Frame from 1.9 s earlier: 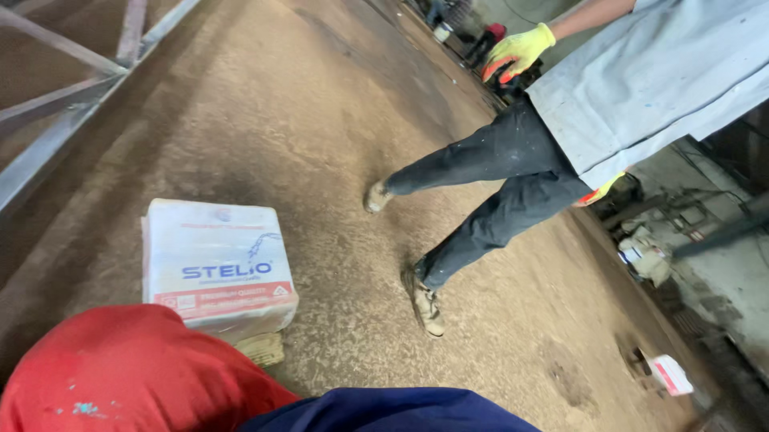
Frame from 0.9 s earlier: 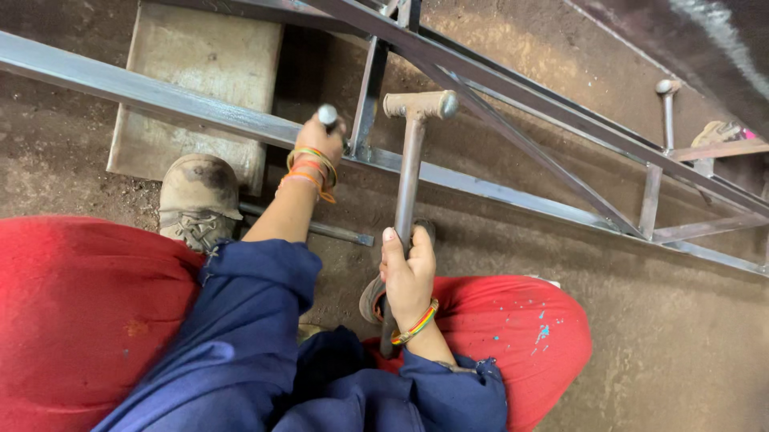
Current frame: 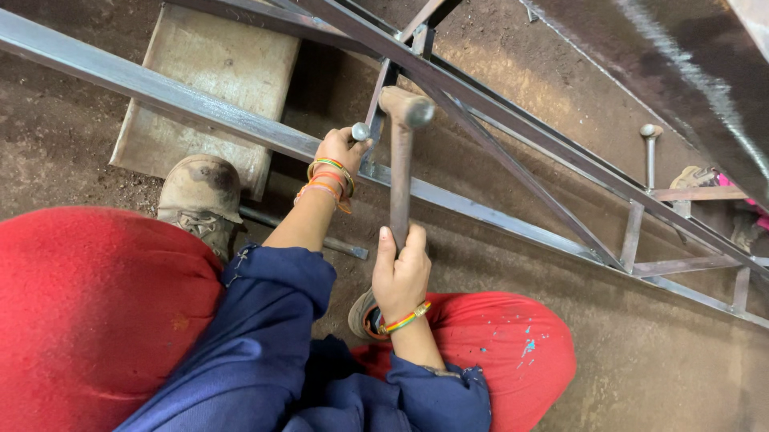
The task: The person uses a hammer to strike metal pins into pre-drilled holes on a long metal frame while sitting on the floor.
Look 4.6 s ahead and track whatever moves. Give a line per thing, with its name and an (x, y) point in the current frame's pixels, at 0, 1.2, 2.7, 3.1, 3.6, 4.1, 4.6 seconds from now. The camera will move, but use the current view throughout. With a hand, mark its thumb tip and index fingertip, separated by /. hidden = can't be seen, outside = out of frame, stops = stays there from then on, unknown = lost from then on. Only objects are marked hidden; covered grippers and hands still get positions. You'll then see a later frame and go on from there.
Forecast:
metal-handled hammer: (400, 174) (390, 170) (328, 179) (329, 181) (323, 181) (339, 181) (398, 185)
steel chisel pin: (358, 134) (315, 131) (322, 146) (324, 148) (318, 146) (324, 145) (317, 129)
left hand: (367, 143)/(360, 137) (333, 137)/(324, 131) (326, 143)/(315, 142) (327, 148)/(314, 150) (315, 137)/(308, 137) (320, 133)/(307, 135) (327, 126)/(314, 124)
right hand: (384, 232)/(395, 235) (378, 222)/(387, 223) (343, 225)/(358, 224) (344, 227)/(357, 229) (339, 233)/(352, 230) (352, 228)/(361, 228) (395, 228)/(395, 237)

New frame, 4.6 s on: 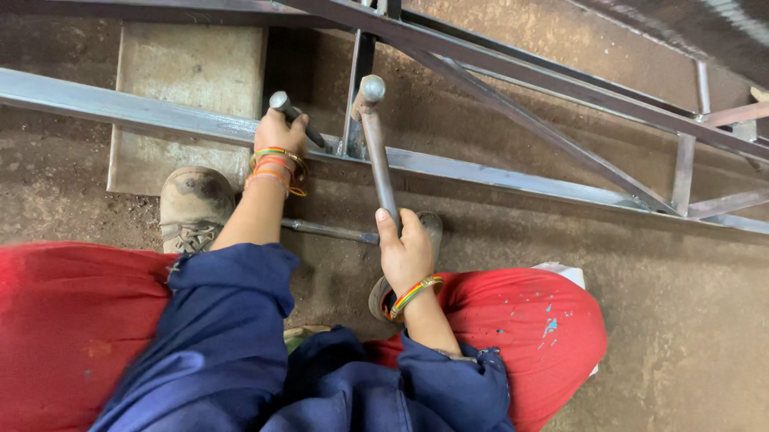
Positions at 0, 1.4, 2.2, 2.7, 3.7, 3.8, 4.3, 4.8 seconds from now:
metal-handled hammer: (379, 162) (385, 154) (406, 134) (400, 148) (378, 152) (391, 155) (379, 150) (375, 150)
steel chisel pin: (298, 120) (349, 111) (354, 108) (352, 106) (347, 115) (347, 109) (339, 111) (339, 115)
left hand: (306, 115)/(295, 117) (352, 126)/(347, 115) (353, 125)/(349, 114) (355, 121)/(348, 113) (353, 127)/(347, 117) (351, 124)/(346, 115) (345, 123)/(337, 115) (344, 125)/(334, 118)
right hand: (381, 208)/(387, 217) (387, 199)/(393, 219) (400, 199)/(399, 212) (398, 194)/(389, 213) (382, 199)/(383, 218) (392, 201)/(386, 219) (381, 192)/(385, 212) (376, 194)/(384, 216)

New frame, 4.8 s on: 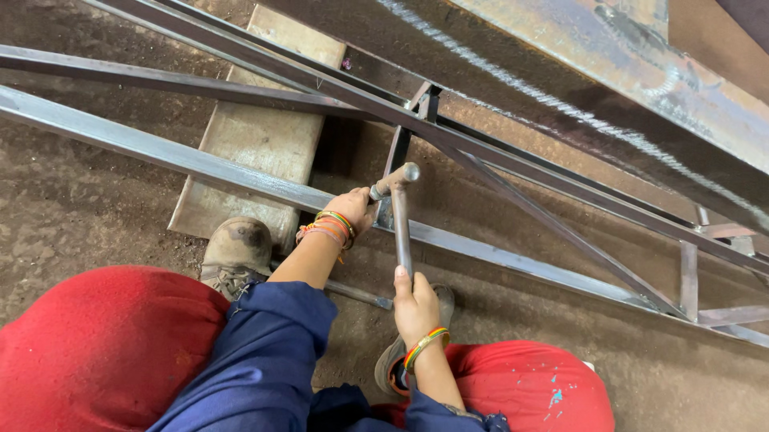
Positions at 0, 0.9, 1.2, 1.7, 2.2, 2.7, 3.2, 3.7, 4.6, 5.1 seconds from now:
metal-handled hammer: (401, 228) (424, 207) (401, 219) (407, 203) (386, 222) (414, 226) (416, 231) (400, 218) (336, 225) (333, 222)
steel chisel pin: (373, 196) (368, 187) (368, 185) (366, 185) (364, 189) (338, 185) (321, 196) (333, 202) (335, 202) (340, 204)
left hand: (376, 204)/(368, 197) (369, 195)/(360, 190) (372, 191)/(360, 187) (370, 195)/(360, 192) (369, 198)/(360, 192) (352, 188)/(337, 189) (335, 191)/(318, 200) (356, 203)/(338, 201) (349, 202)/(333, 200) (361, 210)/(338, 206)
right hand: (399, 265)/(403, 286) (412, 262)/(411, 278) (400, 262)/(397, 282) (401, 257)/(405, 273) (389, 261)/(400, 280) (409, 264)/(400, 282) (412, 267)/(403, 286) (396, 266)/(403, 281) (357, 276)/(374, 283) (358, 274)/(375, 277)

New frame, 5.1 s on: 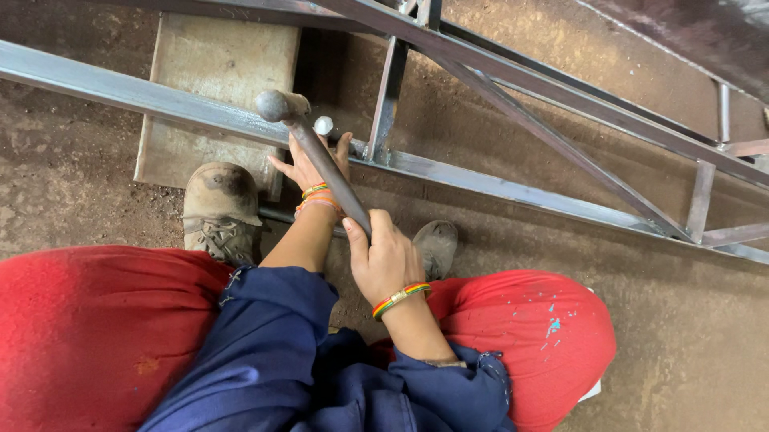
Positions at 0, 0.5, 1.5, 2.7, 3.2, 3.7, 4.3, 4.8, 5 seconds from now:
metal-handled hammer: (318, 158) (337, 166) (347, 156) (356, 153) (388, 202) (394, 185) (393, 165) stops
left hand: (351, 137)/(322, 132) (345, 136)/(325, 137) (361, 131)/(340, 127) (349, 146)/(320, 134) unknown
right hand: (352, 222)/(371, 223) (357, 219)/(379, 230) (372, 224)/(390, 230) (382, 225)/(399, 237) (397, 231)/(397, 247) (404, 229)/(403, 248) (401, 230)/(403, 250) stops

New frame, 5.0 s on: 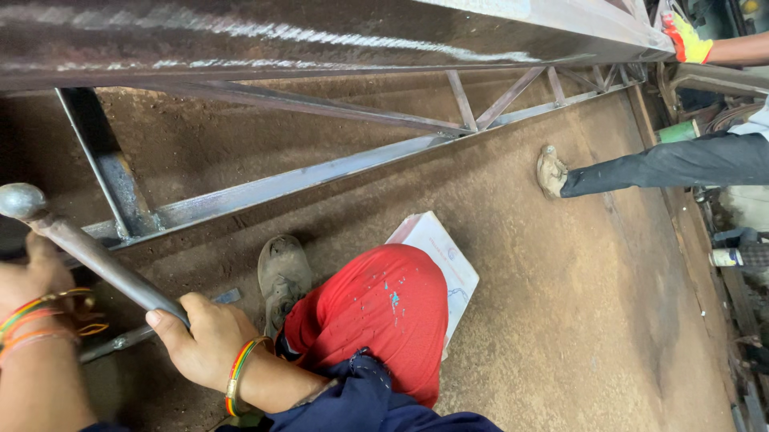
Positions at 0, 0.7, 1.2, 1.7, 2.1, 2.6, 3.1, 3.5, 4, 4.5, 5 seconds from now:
metal-handled hammer: (90, 254) (91, 252) (95, 243) (101, 246) (93, 247) (108, 228) (127, 228) (101, 246) (95, 218) (133, 213) (154, 226)
steel chisel pin: hidden hidden (6, 203) (48, 222) (74, 210) (53, 211) (65, 209) (52, 224) (30, 222) (78, 213) (24, 205)
left hand: (33, 234)/(32, 266) (47, 233)/(37, 268) (60, 215)/(48, 229) (90, 226)/(64, 224) (105, 229)/(77, 230) (91, 225)/(63, 220) (95, 223)/(68, 223) (93, 230)/(71, 220) (71, 225)/(50, 233) (91, 230)/(75, 223) (66, 212)/(47, 218)
right hand: (150, 316)/(184, 324) (152, 316)/(183, 324) (153, 312)/(182, 321) (156, 306)/(189, 312) (156, 311)/(189, 313) (159, 302)/(187, 314) (172, 295)/(202, 305) (157, 301)/(191, 313) (159, 300)/(177, 306) (175, 299)/(191, 312) (189, 281)/(193, 304)

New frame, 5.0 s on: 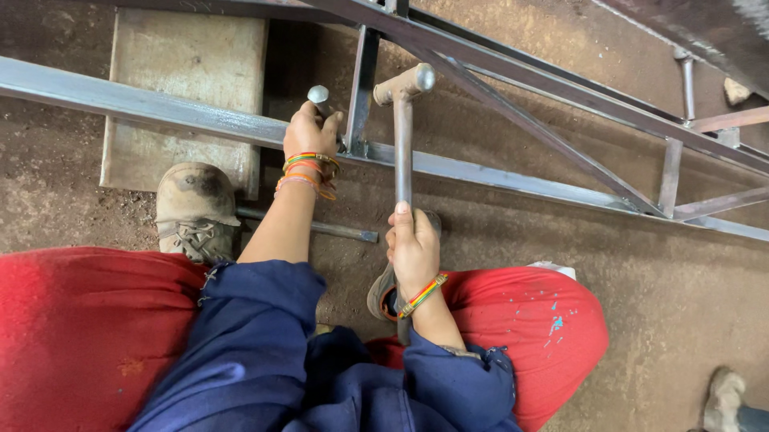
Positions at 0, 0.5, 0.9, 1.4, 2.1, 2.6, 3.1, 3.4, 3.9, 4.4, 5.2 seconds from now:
metal-handled hammer: (402, 154) (397, 154) (358, 160) (361, 160) (401, 143) (404, 141) (411, 146) (421, 152) (419, 157) (407, 171) (378, 131)
steel chisel pin: (322, 103) (324, 119) (328, 122) (320, 125) (326, 102) (334, 113) (321, 166) (318, 173) (316, 163) (296, 119) (310, 121)
left hand: (340, 119)/(326, 119) (343, 123)/(321, 125) (342, 127)/(323, 127) (341, 132)/(321, 126) (346, 118)/(331, 106) (346, 129)/(336, 110) (334, 166)/(332, 153) (331, 167)/(328, 158) (329, 158)/(323, 149) (323, 115)/(303, 120) (332, 119)/(322, 125)
right hand: (403, 206)/(390, 225) (400, 206)/(387, 225) (372, 210)/(384, 227) (372, 209)/(387, 225) (399, 196)/(393, 217) (401, 196)/(397, 220) (406, 203)/(400, 226) (412, 205)/(403, 228) (412, 209)/(403, 230) (403, 213)/(391, 230) (391, 208)/(399, 226)

